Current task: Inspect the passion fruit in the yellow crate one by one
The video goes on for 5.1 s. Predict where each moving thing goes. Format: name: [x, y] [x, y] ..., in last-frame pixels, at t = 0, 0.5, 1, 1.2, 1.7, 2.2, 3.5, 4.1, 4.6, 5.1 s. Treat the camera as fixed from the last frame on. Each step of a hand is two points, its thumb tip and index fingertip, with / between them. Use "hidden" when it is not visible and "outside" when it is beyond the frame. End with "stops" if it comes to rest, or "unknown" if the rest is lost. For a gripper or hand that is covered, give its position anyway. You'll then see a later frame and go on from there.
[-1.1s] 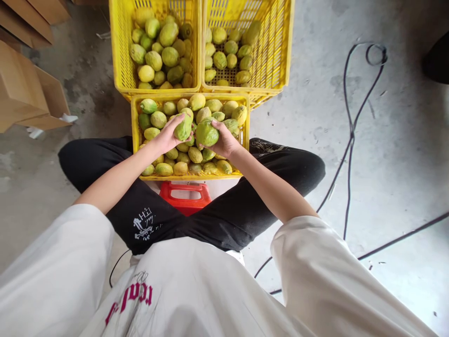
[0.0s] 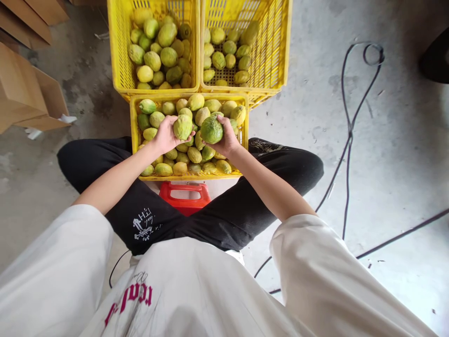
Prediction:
left hand: [179, 110]/[191, 114] [183, 116]/[188, 116] [181, 107]/[189, 110] [181, 104]/[191, 110] [185, 116]/[186, 112] [189, 116]/[184, 117] [186, 113]/[184, 120] [185, 114]/[185, 118] [181, 113]/[189, 116] [187, 118]/[187, 118]
right hand: [211, 105]/[206, 118] [210, 111]/[206, 116] [211, 110]/[208, 114] [211, 108]/[208, 116] [206, 115]/[202, 120] [212, 116]/[208, 117] [206, 111]/[206, 115] [210, 115]/[207, 113] [212, 118]/[211, 113] [206, 113]/[207, 115]

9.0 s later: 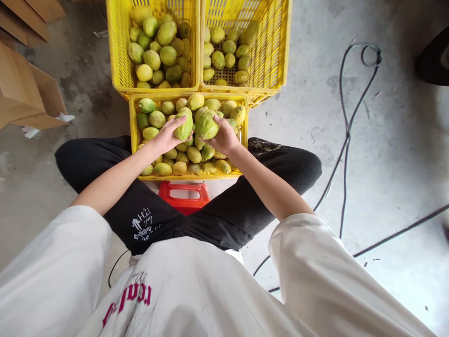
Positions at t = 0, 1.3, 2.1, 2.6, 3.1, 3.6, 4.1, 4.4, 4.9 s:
left hand: [186, 114]/[187, 114] [188, 114]/[189, 117] [179, 113]/[188, 112] [185, 114]/[187, 112] [176, 113]/[185, 113] [180, 104]/[190, 114] [180, 108]/[189, 112] [183, 113]/[187, 109] [185, 114]/[184, 109]

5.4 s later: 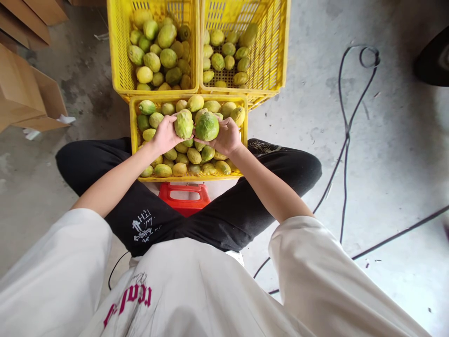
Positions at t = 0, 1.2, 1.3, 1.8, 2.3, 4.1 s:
bumpy light green fruit: [184, 124] [185, 127] [186, 126] [184, 127] [185, 129] [176, 142]
large round green fruit: [207, 126] [209, 125] [209, 125] [206, 127] [208, 130] [208, 150]
left hand: [178, 116]/[186, 110] [182, 113]/[189, 112] [183, 114]/[186, 111] [187, 115]/[182, 111] [184, 114]/[187, 117] [186, 138]/[182, 134]
right hand: [214, 114]/[206, 114] [215, 109]/[207, 114] [216, 113]/[208, 114] [205, 109]/[204, 116] [208, 110]/[204, 117] [197, 141]/[199, 144]

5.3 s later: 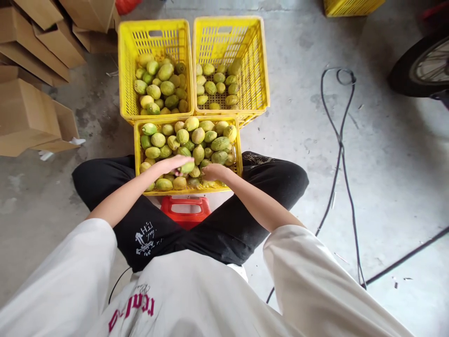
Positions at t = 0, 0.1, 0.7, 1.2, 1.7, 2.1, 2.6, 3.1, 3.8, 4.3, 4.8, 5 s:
bumpy light green fruit: [187, 167] [193, 141] hidden hidden hidden hidden hidden hidden hidden hidden hidden hidden
pale yellow-green fruit: hidden hidden [182, 172] [182, 172] [182, 172] [182, 172] [182, 172] [182, 167] [176, 146] [174, 156] [177, 157] [178, 158]
oval olive-yellow fruit: [199, 154] [199, 154] [199, 154] [199, 154] [199, 154] [199, 154] [199, 154] [198, 156] [202, 150] [206, 156] [207, 157] [205, 161]
left hand: [202, 159]/[192, 166] [197, 131]/[201, 141] [183, 131]/[179, 84] [192, 122]/[201, 111] [178, 158]/[179, 154] [164, 172]/[174, 166] [170, 174]/[177, 169] [184, 175]/[182, 166] [184, 134]/[180, 136] [174, 143]/[184, 149] [181, 143]/[181, 148] [181, 141]/[184, 145]
right hand: [204, 176]/[202, 178] [203, 174]/[201, 176] [200, 171]/[197, 173] [181, 157]/[185, 160] [201, 158]/[205, 163] [193, 170]/[198, 174] [198, 159]/[190, 158] [198, 155]/[192, 153] [194, 141]/[194, 143] [204, 142]/[196, 150] [196, 148]/[201, 148] [195, 151]/[198, 151]

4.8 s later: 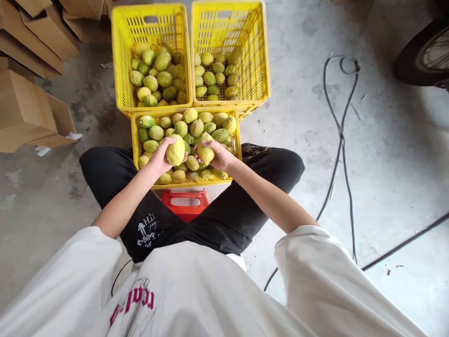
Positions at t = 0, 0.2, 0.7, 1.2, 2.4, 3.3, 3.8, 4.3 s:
right hand: [195, 140]/[199, 141] [193, 143]/[196, 144] [196, 144]/[196, 143] [197, 136]/[194, 139] [200, 131]/[193, 133] [198, 132]/[194, 134] [194, 137]/[197, 138] [193, 136]/[194, 138]

